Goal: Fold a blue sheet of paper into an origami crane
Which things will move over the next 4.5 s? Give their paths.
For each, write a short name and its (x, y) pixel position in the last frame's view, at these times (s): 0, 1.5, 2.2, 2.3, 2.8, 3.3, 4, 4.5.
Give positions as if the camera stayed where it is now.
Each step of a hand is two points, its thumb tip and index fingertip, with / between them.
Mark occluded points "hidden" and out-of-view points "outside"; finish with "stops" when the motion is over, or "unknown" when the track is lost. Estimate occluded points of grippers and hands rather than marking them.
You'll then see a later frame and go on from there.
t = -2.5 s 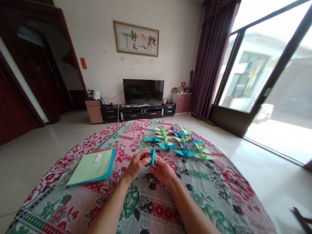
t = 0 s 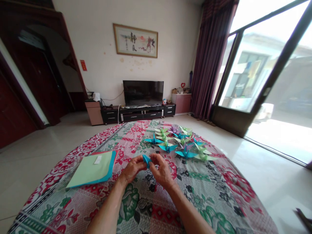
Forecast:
left hand: (147, 164)/(148, 162) (150, 162)/(153, 156) (151, 162)/(153, 155) (151, 162)/(153, 155) (150, 160)/(151, 158) (147, 156)/(145, 159) (149, 159)/(149, 153) (149, 158)/(145, 150)
right hand: (151, 163)/(150, 157) (153, 160)/(152, 155) (152, 160)/(152, 156) (153, 160)/(152, 157) (151, 163)/(151, 159) (146, 168)/(146, 167) (147, 166)/(148, 163) (151, 162)/(150, 162)

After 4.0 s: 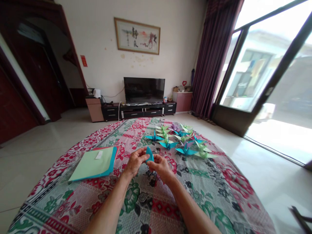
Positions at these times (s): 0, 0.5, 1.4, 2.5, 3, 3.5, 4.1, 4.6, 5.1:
left hand: (150, 156)/(149, 150) (149, 154)/(145, 146) (152, 156)/(149, 156) (153, 159)/(152, 155) (152, 158)/(152, 156) (151, 155)/(153, 153) (146, 153)/(147, 155) stops
right hand: (148, 162)/(149, 159) (152, 158)/(151, 158) (152, 159)/(150, 158) (155, 154)/(153, 154) (157, 154)/(153, 155) (154, 159)/(153, 153) (158, 155)/(157, 151) (155, 155)/(158, 152) (155, 154)/(156, 154)

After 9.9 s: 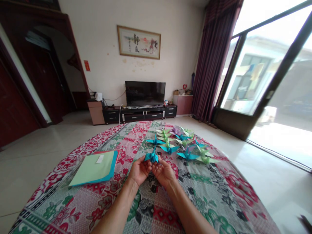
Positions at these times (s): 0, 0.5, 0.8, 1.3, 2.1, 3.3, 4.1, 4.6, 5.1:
left hand: (146, 157)/(148, 158) (144, 157)/(147, 158) (144, 157)/(146, 158) (143, 157)/(145, 158) (143, 156)/(144, 158) (143, 156)/(143, 157) (145, 159)/(144, 155) stops
right hand: (158, 158)/(159, 157) (158, 157)/(156, 158) (158, 157)/(157, 159) (158, 156)/(157, 160) (157, 158)/(158, 160) (158, 158)/(157, 159) (156, 159)/(157, 156) (160, 156)/(157, 158) (155, 160)/(153, 160)

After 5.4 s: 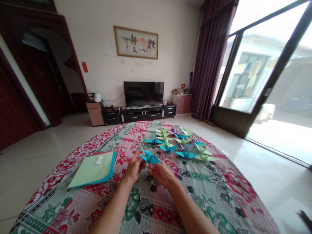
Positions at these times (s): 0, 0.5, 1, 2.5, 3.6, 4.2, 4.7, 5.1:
left hand: (147, 157)/(145, 152) (148, 157)/(151, 163) (149, 160)/(148, 161) (147, 159)/(144, 153) (146, 158)/(144, 154) (144, 158)/(144, 155) stops
right hand: (151, 161)/(151, 159) (155, 158)/(156, 156) (154, 163)/(153, 157) (155, 159)/(155, 160) (156, 157)/(159, 159) (158, 155)/(161, 159) stops

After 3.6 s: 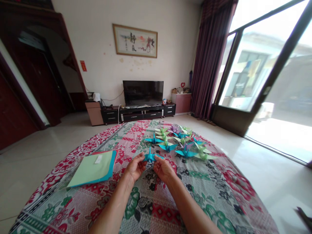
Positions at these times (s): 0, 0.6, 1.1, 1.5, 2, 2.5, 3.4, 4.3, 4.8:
left hand: (145, 157)/(144, 153) (143, 157)/(143, 154) (142, 157)/(142, 154) (141, 157)/(141, 154) (141, 157)/(140, 153) (141, 158)/(140, 154) (139, 155)/(139, 151) (151, 157)/(151, 153) (151, 155)/(153, 153)

